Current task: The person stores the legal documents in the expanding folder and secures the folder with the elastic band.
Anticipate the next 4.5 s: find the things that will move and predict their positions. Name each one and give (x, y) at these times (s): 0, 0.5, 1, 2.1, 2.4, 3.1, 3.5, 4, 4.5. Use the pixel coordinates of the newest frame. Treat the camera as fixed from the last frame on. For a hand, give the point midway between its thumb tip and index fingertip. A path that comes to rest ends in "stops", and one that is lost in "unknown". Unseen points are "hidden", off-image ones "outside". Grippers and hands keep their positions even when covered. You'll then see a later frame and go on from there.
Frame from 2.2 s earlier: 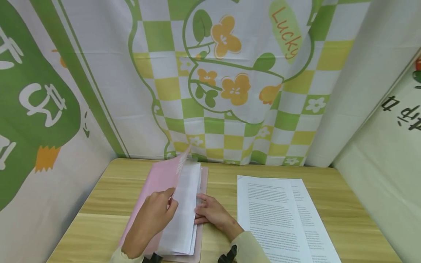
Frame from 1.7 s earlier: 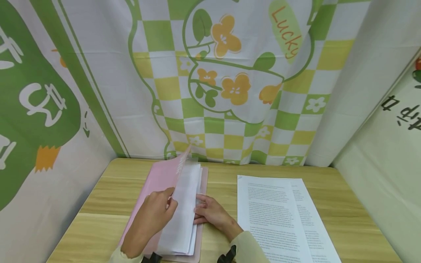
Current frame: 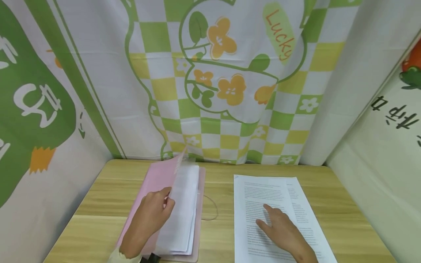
printed white document: (266, 221) (266, 221) (265, 221) (267, 219) (266, 219) (264, 216) (264, 215) (262, 212) (260, 209)
right hand: (262, 211) (288, 216) (286, 219) (287, 216) (290, 217) (292, 213) (293, 213) (291, 210) (287, 208)

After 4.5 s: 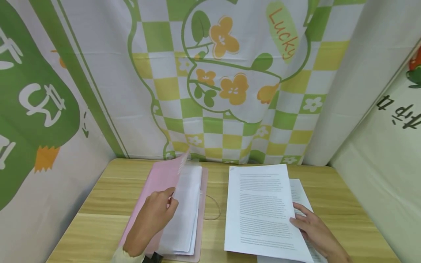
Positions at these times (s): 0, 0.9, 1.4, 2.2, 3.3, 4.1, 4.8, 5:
printed white document: (262, 210) (244, 208) (236, 209) (228, 207) (215, 198) (206, 203) (203, 205) (200, 202)
right hand: (290, 209) (273, 204) (265, 203) (255, 199) (244, 192) (236, 195) (233, 196) (232, 195)

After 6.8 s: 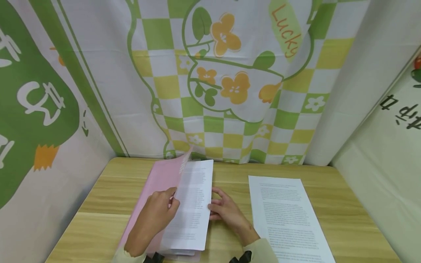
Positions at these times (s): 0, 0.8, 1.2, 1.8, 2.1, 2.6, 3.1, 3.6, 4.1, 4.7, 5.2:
right hand: (211, 196) (206, 195) (201, 195) (197, 195) (195, 195) (193, 195) (196, 194) (200, 193) (219, 193) (273, 202) (304, 212)

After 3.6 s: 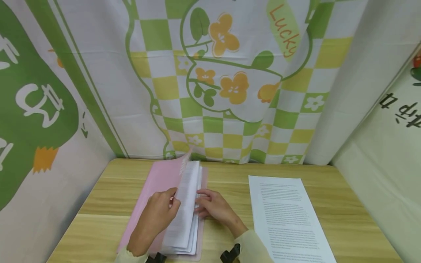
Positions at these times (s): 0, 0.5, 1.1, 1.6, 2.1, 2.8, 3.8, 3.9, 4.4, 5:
printed white document: (284, 220) (284, 220) (284, 220) (285, 220) (284, 221) (292, 218) (287, 219) (287, 219) (283, 214) (278, 210)
right hand: (200, 194) (219, 194) (274, 202) (304, 211) (309, 215) (317, 216) (314, 214) (315, 213) (313, 212) (306, 209)

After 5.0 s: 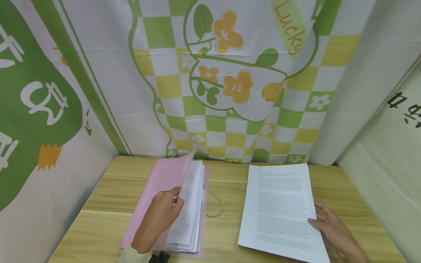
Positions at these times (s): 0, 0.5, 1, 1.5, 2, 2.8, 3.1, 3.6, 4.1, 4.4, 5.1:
printed white document: (280, 210) (271, 207) (261, 205) (253, 204) (242, 203) (225, 200) (221, 199) (212, 198) (208, 200) (206, 203) (203, 201)
left hand: (184, 193) (186, 194) (187, 197) (186, 200) (188, 199) (190, 197) (190, 197) (192, 198) (193, 203) stops
right hand: (309, 210) (300, 206) (291, 203) (280, 202) (270, 199) (251, 194) (248, 193) (243, 192) (237, 194) (234, 192) (231, 195)

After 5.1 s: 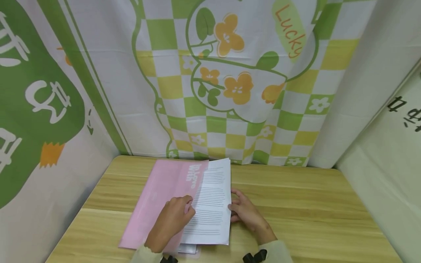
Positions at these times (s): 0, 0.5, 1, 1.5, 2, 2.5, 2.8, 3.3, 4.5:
printed white document: (203, 202) (201, 202) (200, 202) (198, 203) (197, 204) stops
right hand: (230, 196) (223, 197) (220, 197) (212, 195) (207, 195) (206, 196) (207, 196) (201, 197) (197, 195)

